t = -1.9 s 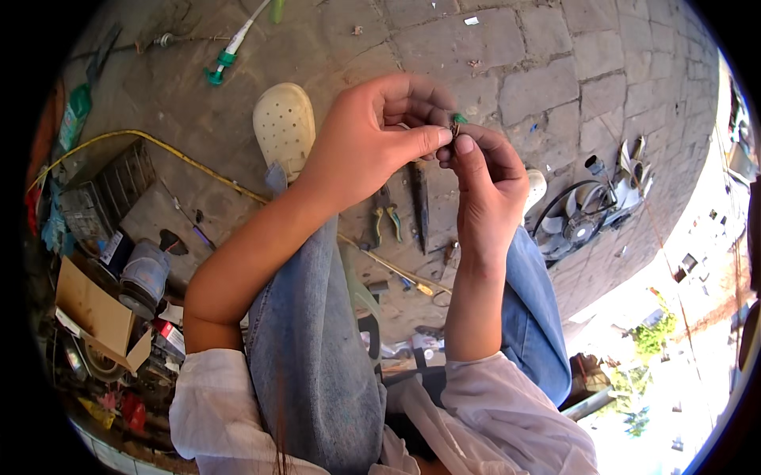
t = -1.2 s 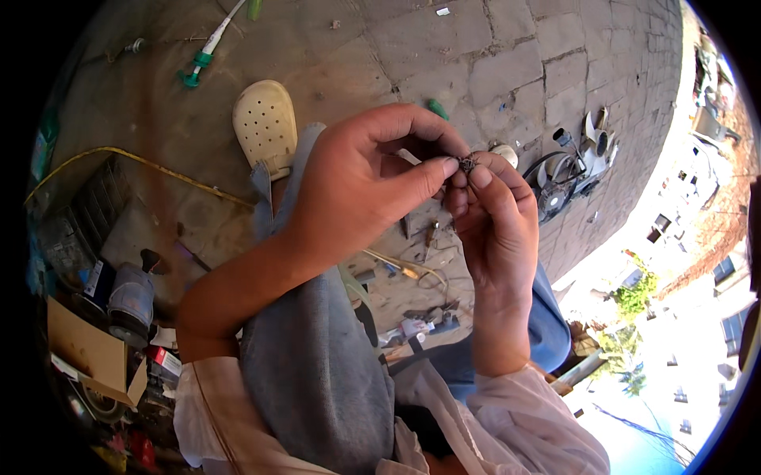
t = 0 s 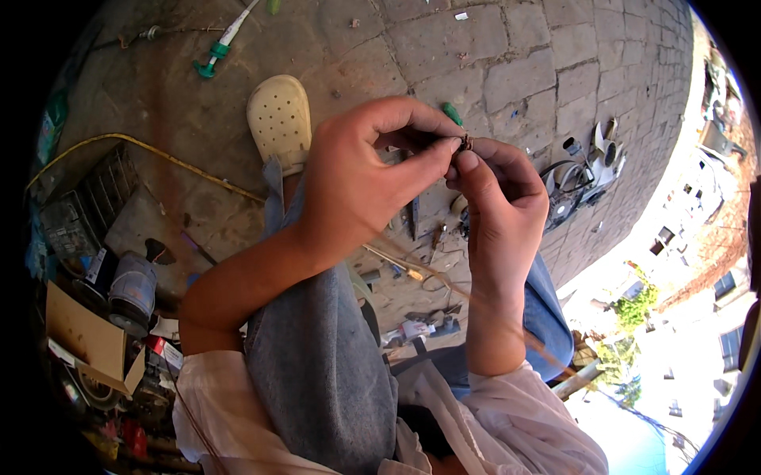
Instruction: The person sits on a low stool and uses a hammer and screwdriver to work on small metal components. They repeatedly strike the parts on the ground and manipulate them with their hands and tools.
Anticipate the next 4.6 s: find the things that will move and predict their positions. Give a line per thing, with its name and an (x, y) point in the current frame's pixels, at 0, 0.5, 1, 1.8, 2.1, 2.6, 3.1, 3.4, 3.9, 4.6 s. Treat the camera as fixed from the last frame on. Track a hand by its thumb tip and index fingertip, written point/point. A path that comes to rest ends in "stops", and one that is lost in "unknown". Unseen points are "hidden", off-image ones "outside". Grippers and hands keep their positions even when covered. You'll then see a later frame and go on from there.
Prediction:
small metal part with copper wire: (465, 142) (469, 138) (463, 133) (466, 135) (450, 137) (456, 130) (441, 136) (454, 135) stops
right hand: (467, 158)/(468, 144) (476, 152)/(471, 137) (468, 146)/(463, 134) (472, 149)/(484, 135) (458, 149)/(470, 136) (462, 145)/(463, 135) (456, 146)/(462, 137) (469, 143)/(451, 133) (462, 141)/(457, 132) (457, 144)/(450, 138)

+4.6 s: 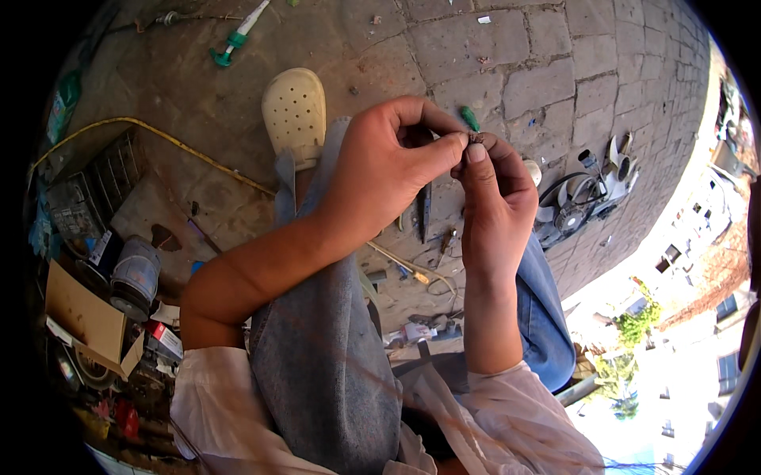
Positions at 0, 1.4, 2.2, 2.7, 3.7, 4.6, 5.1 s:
small metal part with copper wire: (473, 138) (480, 144) (466, 150) (463, 141) (460, 149) (445, 145) (438, 148)
left hand: (459, 145)/(459, 136) (466, 147)/(470, 134) (456, 143)/(466, 139) (455, 133)/(463, 131) (457, 136)/(459, 128) (443, 137)/(443, 134) (436, 137)/(437, 133)
right hand: (475, 150)/(469, 142) (479, 160)/(478, 152) (472, 160)/(472, 152) (472, 154)/(482, 143) (470, 149)/(472, 141) (453, 159)/(460, 146) (446, 153)/(450, 146)

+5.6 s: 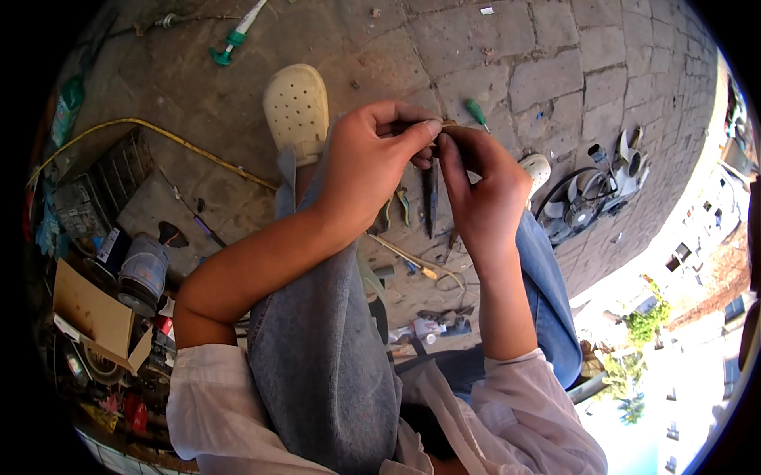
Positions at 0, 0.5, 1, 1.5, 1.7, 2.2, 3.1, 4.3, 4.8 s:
small metal part with copper wire: (438, 135) (442, 132) (444, 133) (453, 131) (454, 131) (468, 129) (431, 108) hidden hidden
left hand: (434, 127)/(435, 124) (435, 125)/(436, 123) (437, 123)/(438, 120) (445, 123)/(452, 113) (447, 123)/(452, 114) (454, 123)/(462, 116) (428, 103)/(428, 101) (475, 34)/(471, 28) (472, 44)/(471, 31)
right hand: (446, 147)/(453, 138) (451, 140)/(452, 134) (446, 136)/(456, 131) (464, 137)/(463, 123) (462, 139)/(464, 130) (480, 131)/(483, 121) (438, 109)/(433, 112) (480, 65)/(486, 69) (483, 63)/(487, 66)

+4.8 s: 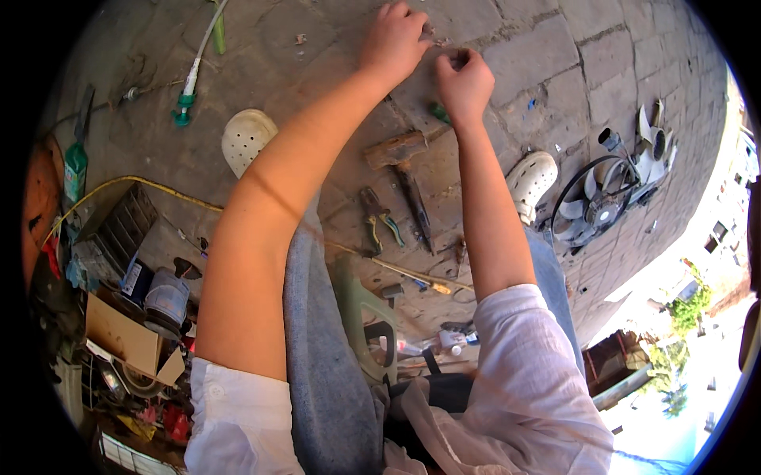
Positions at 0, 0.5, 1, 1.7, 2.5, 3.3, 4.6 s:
rusty hammer: (407, 180) (407, 180) (407, 180) (407, 180) (408, 182) (406, 183) (481, 100)
left hand: (425, 38)/(420, 24) (393, 57)/(396, 50) (350, 86)/(353, 79) (423, 29)/(430, 22) (415, 37)/(423, 20) (281, 129)/(283, 108) (282, 129)/(283, 110)
right hand: (445, 57)/(452, 59) (452, 43)/(454, 33) (458, 43)/(470, 39) (444, 43)/(452, 34) (404, 202)/(427, 199) (406, 210)/(424, 203) (487, 127)/(455, 156)

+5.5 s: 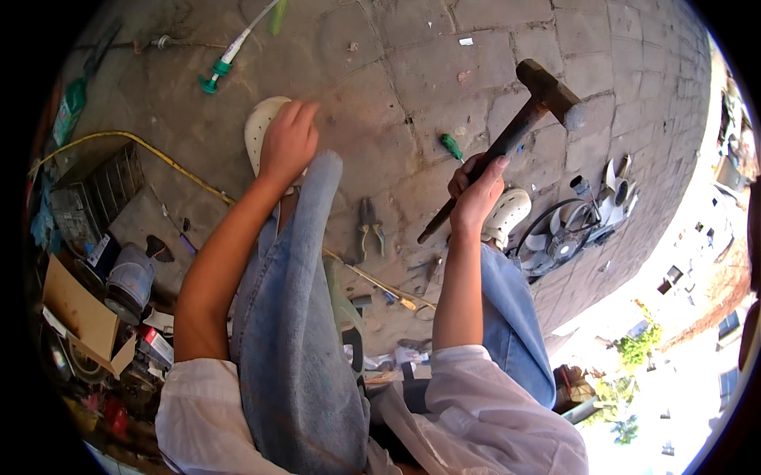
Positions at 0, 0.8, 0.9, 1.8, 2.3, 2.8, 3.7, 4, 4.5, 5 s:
rusty hammer: (514, 134) (467, 131) (489, 133) (479, 205) (457, 205) stops
left hand: (308, 126)/(314, 106) (308, 123)/(314, 104) (308, 126)/(314, 107) (432, 84)/(442, 71) (455, 70)/(475, 66) (462, 75)/(483, 68) (456, 79)/(476, 64) (455, 78)/(471, 59) stops
right hand: (505, 157)/(468, 171) (474, 143)/(446, 167) (489, 153)/(458, 174) (462, 216)/(448, 233) (436, 215)/(437, 226) (430, 216)/(430, 224) stops

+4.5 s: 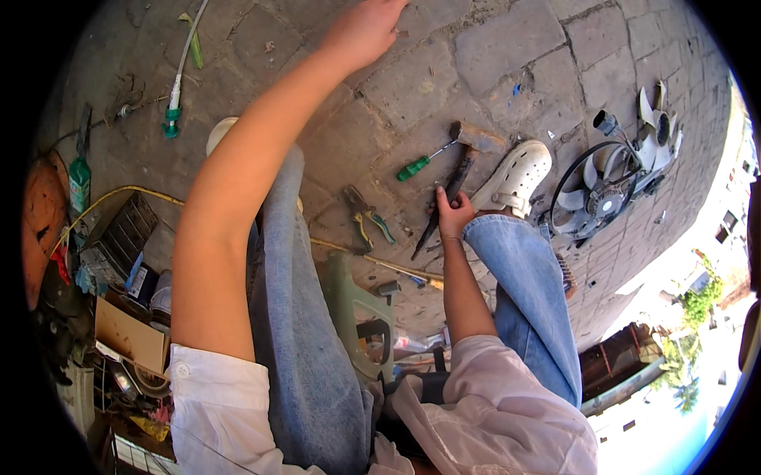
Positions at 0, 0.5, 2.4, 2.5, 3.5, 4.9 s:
small clump of copper wire scraps: hidden hidden (326, 84) (327, 87) outside hidden
rusty hammer: (460, 171) (459, 172) (449, 190) stops
left hand: (391, 27)/(404, 2) (393, 31)/(408, 3) (324, 94)/(326, 72) (326, 100)/(327, 78) outside (521, 362)/(528, 356)
right hand: (440, 187)/(443, 197) (440, 188)/(443, 194) (439, 109)/(451, 106) (438, 95)/(451, 92) (583, 455)/outside (549, 289)/(549, 278)

